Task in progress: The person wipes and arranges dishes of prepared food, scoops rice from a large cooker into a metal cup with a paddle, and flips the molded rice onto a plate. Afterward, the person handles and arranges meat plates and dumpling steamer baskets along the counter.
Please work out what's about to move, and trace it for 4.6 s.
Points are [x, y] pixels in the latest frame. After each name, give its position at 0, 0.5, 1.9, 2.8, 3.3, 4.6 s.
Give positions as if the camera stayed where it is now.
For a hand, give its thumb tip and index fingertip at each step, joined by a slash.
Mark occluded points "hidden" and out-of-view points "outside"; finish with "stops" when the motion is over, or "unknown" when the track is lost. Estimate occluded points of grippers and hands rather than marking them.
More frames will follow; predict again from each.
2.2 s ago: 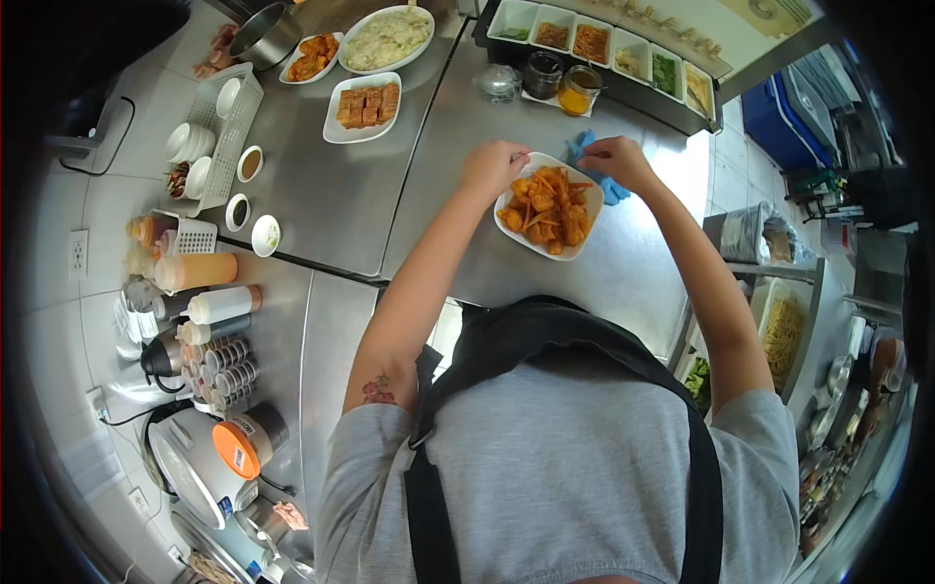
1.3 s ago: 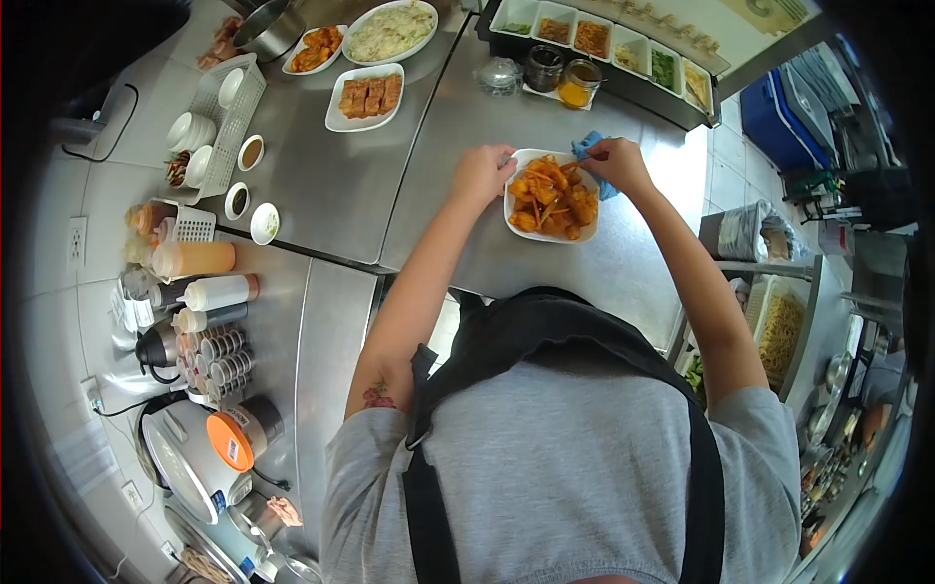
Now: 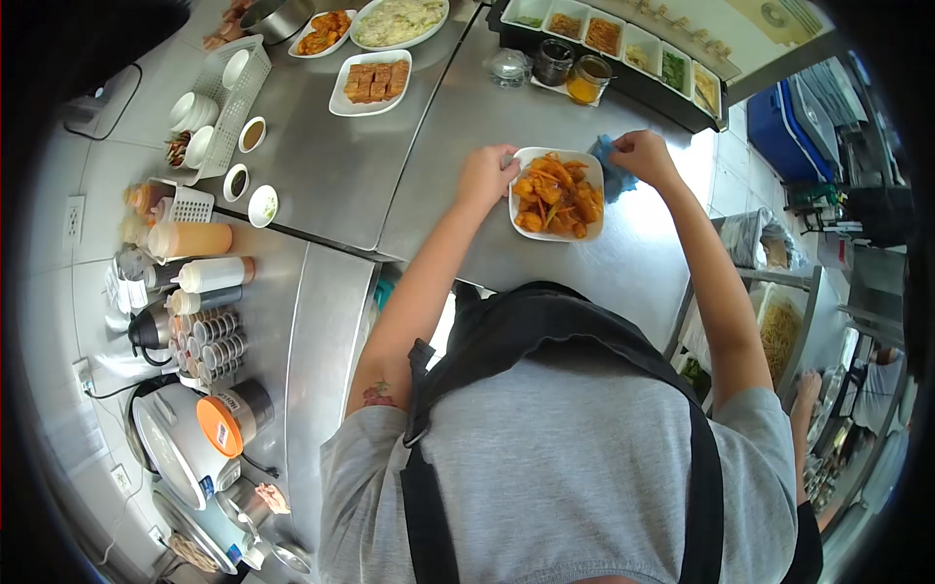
white square dish of orange fried food: [557, 194] [557, 194] [543, 178] [559, 152] stops
blue cloth: [614, 168] [619, 176] [600, 218] [566, 245] [543, 231] [543, 231]
wooden clothespin: hidden hidden hidden hidden outside [576, 95]
left hand: [521, 163]/[518, 156] [519, 163]/[517, 155] [503, 162]/[497, 151] [555, 248]/[553, 235] [507, 207]/[500, 216] [447, 226]/[444, 210]
right hand: [611, 163]/[615, 151] [621, 167]/[627, 156] [606, 209]/[594, 203] [685, 68]/[682, 62] outside [622, 96]/[644, 70]

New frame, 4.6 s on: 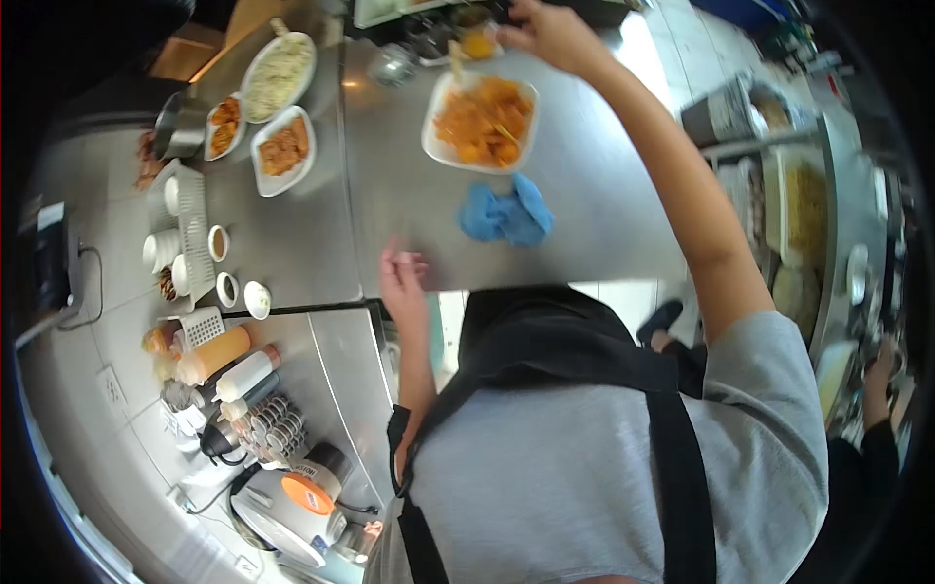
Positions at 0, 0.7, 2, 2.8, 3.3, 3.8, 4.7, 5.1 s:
left hand: [404, 255]/[397, 239] [369, 344]/[373, 330] [364, 340]/[350, 328] [323, 415]/[345, 415] [361, 461]/[355, 458] [354, 468]/[358, 456] outside outside
right hand: [502, 36]/outside [634, 363]/[647, 359] [533, 310]/[530, 308] [316, 401]/[323, 394] [325, 439]/[326, 436] [344, 441]/[346, 433] [396, 543]/[396, 541] [368, 579]/[367, 579]

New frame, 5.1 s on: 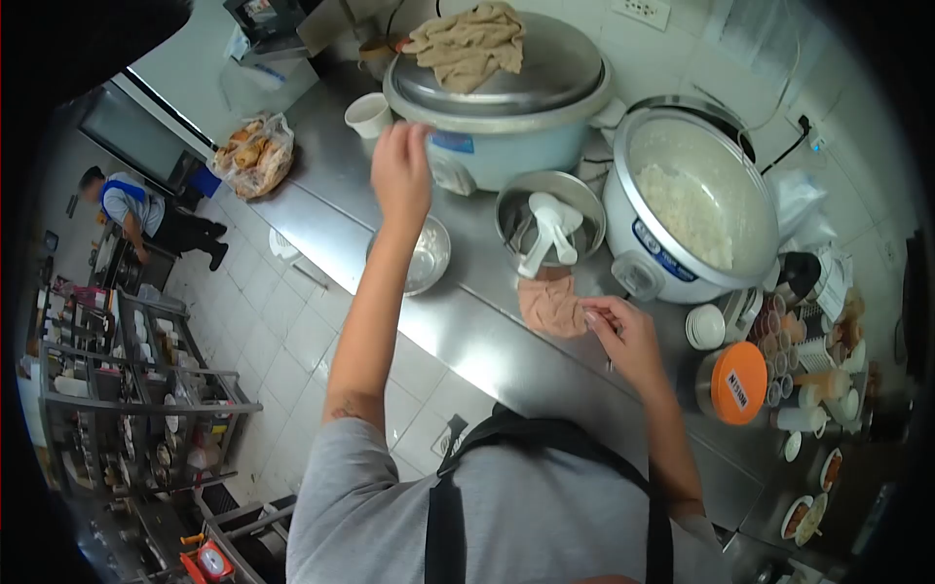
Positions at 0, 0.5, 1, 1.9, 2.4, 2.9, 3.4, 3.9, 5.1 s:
tan towel: [467, 44] [518, 61] [698, 385] [321, 23] [296, 144] [349, 186] stops
large steel rice cooker lid: [500, 67] [500, 67] [503, 75] [292, 94] [272, 219] [311, 222] [328, 205] [327, 201] [335, 201]
white oval rice paddle: [542, 238] [542, 238] [542, 238] [542, 238] [542, 238] [542, 238] [550, 203] [583, 235] [402, 138]
left hand: [419, 131]/[426, 132] [535, 85]/[537, 66] [507, 34]/[502, 27] [234, 100]/[259, 87] [238, 159]/[245, 156] [300, 180]/[300, 178] [319, 172]/[305, 162] [296, 172]/[299, 173] [308, 205]/[307, 199]
right hand: [593, 318]/[586, 305] [580, 215]/[575, 191] [668, 379]/[707, 354] [259, 35]/outside [242, 144]/[261, 119] [340, 167]/[345, 160] [565, 236]/[573, 227] [570, 277]/[581, 268] [388, 190]/[398, 172]

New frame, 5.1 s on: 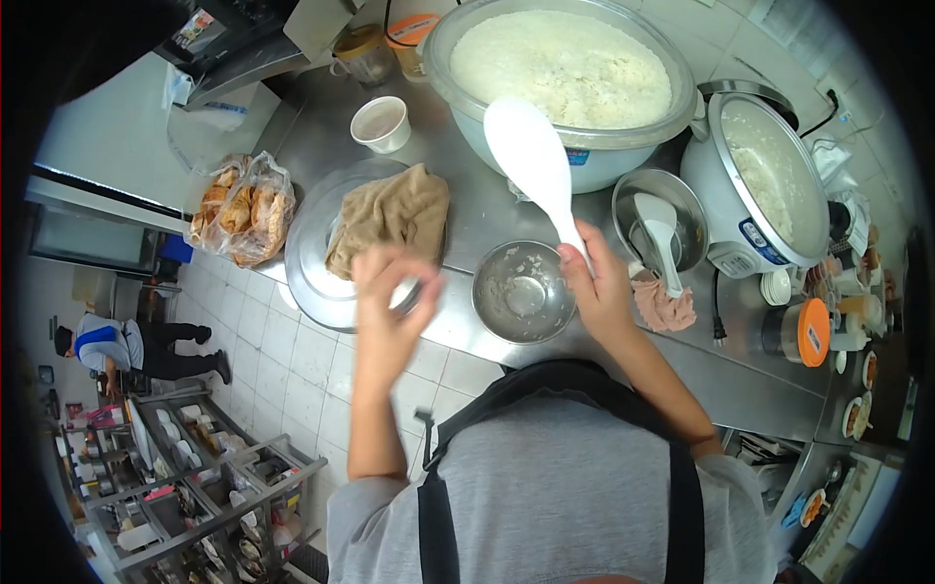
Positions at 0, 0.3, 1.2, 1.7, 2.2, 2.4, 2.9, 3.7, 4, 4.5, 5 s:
white oval rice paddle: [536, 168] [577, 156] [775, 463] [763, 571] outside outside outside outside outside outside hidden
left hand: [441, 293]/[436, 285] [391, 416]/[397, 410] [631, 202]/[625, 187] [746, 575]/[751, 578] outside outside outside unknown
right hand: [564, 252]/[564, 223] [594, 244]/[587, 218] [736, 500]/[761, 498] [723, 581]/outside outside outside outside outside outside outside outside

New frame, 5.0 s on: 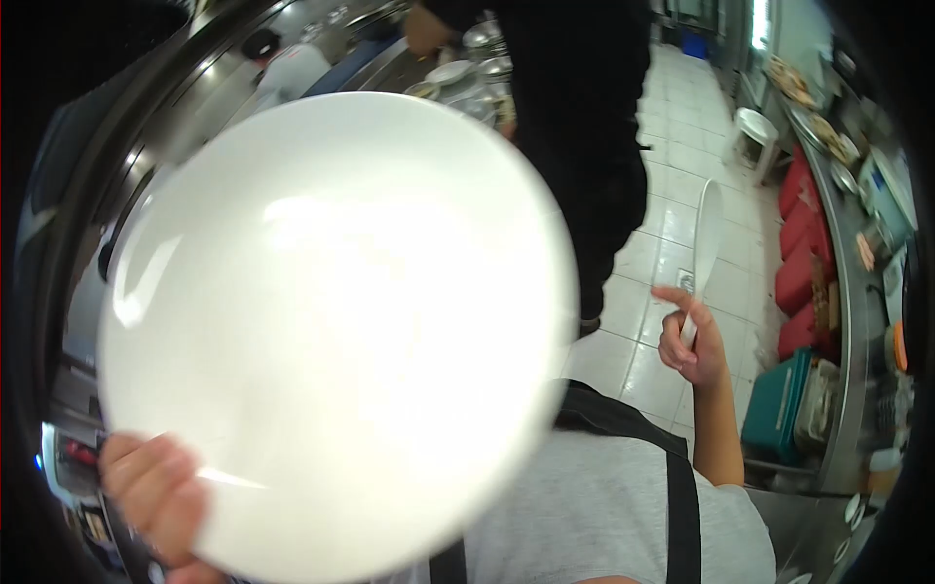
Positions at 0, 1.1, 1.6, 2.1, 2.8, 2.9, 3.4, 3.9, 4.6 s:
white oval rice paddle: [704, 251] [867, 281] [875, 277] [871, 275] [889, 242] [883, 216] [878, 198] hidden [898, 265]
white flat-edged rice paddle: [881, 237] [881, 237] [881, 237] [881, 237] [881, 237] [881, 237] [881, 231] [893, 252] [879, 238]
round white plate: [339, 336] [838, 228] [851, 238] [857, 238] stops
left hand: [153, 521]/[158, 408] [823, 220]/[828, 206] [824, 176]/[817, 178] [857, 213]/[853, 210] [877, 187]/[881, 190] [881, 207]/[883, 210] [882, 203]/[883, 205] [879, 231]/[879, 232] [886, 234]/[887, 237]
right hand: [700, 307]/[659, 311] [843, 263]/[845, 269] [857, 262]/[859, 267] [856, 253]/[855, 259] [874, 227]/[878, 236] [874, 212]/[880, 219] [873, 199]/[879, 202] [901, 238]/[902, 246] [885, 247]/[887, 258]

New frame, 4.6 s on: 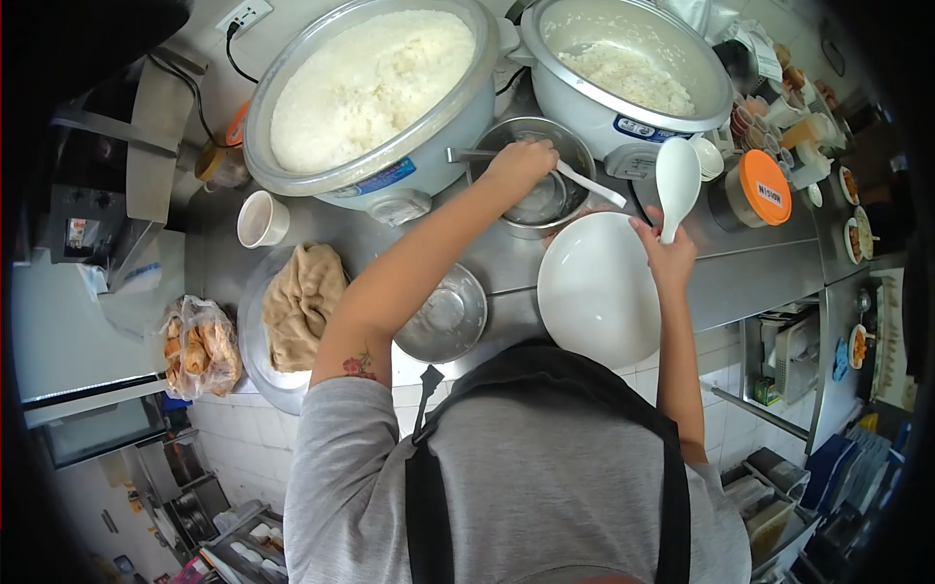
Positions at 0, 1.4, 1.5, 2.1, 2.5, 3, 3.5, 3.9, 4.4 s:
white oval rice paddle: [676, 184] [710, 237] [708, 234] [723, 182] [571, 30] [318, 9] [293, 47] [345, 76] [284, 115]
round white plate: [603, 289] [631, 281] stops
round metal cup mold: [535, 197] [519, 140] [511, 135] [526, 169] [476, 176] [310, 262] [287, 238] [248, 283] [257, 241]
left hand: [541, 167]/[546, 164] [493, 155]/[504, 125] [487, 148]/[487, 116] [500, 173]/[503, 152] [476, 194]/[486, 185] [304, 277]/[305, 263] [256, 260]/[281, 234] [219, 297]/[244, 251] [221, 268]/[252, 230]
right hand: [636, 222]/[650, 212] [685, 278]/[699, 275] [686, 274]/[699, 269] [716, 223]/[720, 211] [607, 72]/[604, 43] [353, 1]/outside [319, 40]/[323, 36] [347, 56]/[354, 56] [315, 95]/[297, 97]

